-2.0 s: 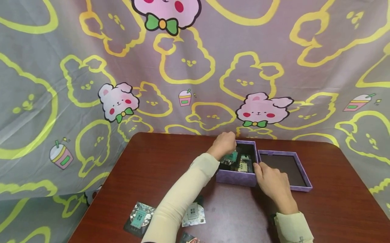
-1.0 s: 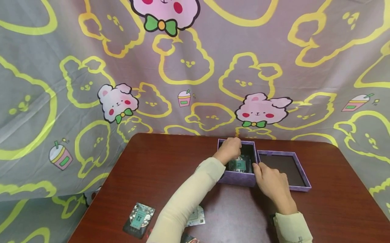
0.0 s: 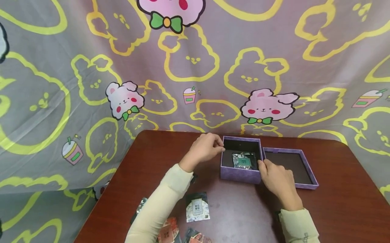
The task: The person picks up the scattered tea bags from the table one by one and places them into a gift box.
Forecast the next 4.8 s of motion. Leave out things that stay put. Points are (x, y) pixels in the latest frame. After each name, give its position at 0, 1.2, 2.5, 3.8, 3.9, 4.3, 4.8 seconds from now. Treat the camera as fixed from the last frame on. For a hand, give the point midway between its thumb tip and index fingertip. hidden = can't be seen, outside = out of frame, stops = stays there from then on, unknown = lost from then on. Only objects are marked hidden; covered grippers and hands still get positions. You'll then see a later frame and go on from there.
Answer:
white floral tea bag: (197, 207) (197, 207) (197, 207) (193, 202) (194, 202) (197, 196) (200, 185)
left hand: (224, 149) (191, 175) (188, 198) (188, 189) (188, 188) (192, 182) (195, 172)

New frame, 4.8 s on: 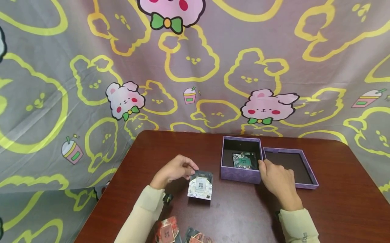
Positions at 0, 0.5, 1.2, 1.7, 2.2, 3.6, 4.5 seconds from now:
white floral tea bag: (200, 185) (205, 176) (217, 162) (227, 157) (234, 153) (246, 159) (246, 163)
left hand: (195, 172) (199, 163) (211, 151) (220, 146) (229, 142) (240, 148) (240, 150)

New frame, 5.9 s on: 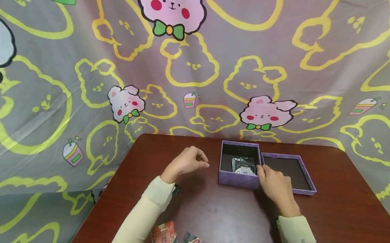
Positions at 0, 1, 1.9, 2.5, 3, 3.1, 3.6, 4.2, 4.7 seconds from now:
teal-labeled dark tea bag: (144, 217) (144, 217) (144, 217) (144, 217) (141, 218) (141, 219) (140, 220) (136, 225) (132, 219)
left hand: (208, 165) (189, 175) (163, 191) (152, 202) (146, 209) (144, 210) (143, 209) (141, 214) (139, 205)

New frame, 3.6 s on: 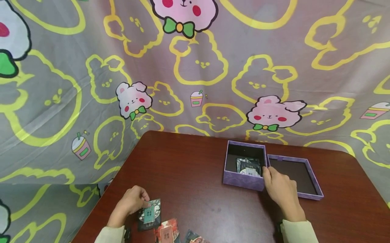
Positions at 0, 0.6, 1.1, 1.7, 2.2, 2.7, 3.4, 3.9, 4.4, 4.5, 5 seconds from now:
teal-labeled dark tea bag: (149, 214) (146, 219) (143, 213) (150, 204) (155, 197) (161, 192) (174, 190) (185, 188) (194, 183) (196, 183) (207, 177)
left hand: (148, 205) (146, 210) (144, 201) (151, 189) (156, 184) (163, 179) (174, 177) (182, 175) (192, 170) (194, 169) (204, 163)

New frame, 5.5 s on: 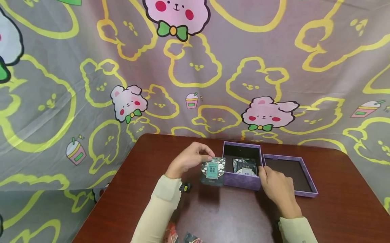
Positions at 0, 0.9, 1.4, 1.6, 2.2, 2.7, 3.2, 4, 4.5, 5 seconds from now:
teal-labeled dark tea bag: (213, 171) (226, 165) (230, 163) (231, 161) (239, 160) (244, 160) (246, 161) (247, 167) (248, 167) (245, 167)
left hand: (212, 159) (226, 154) (230, 152) (232, 151) (240, 148) (245, 148) (246, 151) (249, 157) (247, 158) (240, 155)

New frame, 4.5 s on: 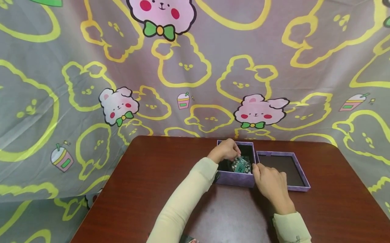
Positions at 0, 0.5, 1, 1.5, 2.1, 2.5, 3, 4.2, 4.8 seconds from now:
left hand: (240, 156) (233, 154) (216, 157) (205, 167) (198, 190) (193, 206) (188, 232) (185, 241) (186, 236)

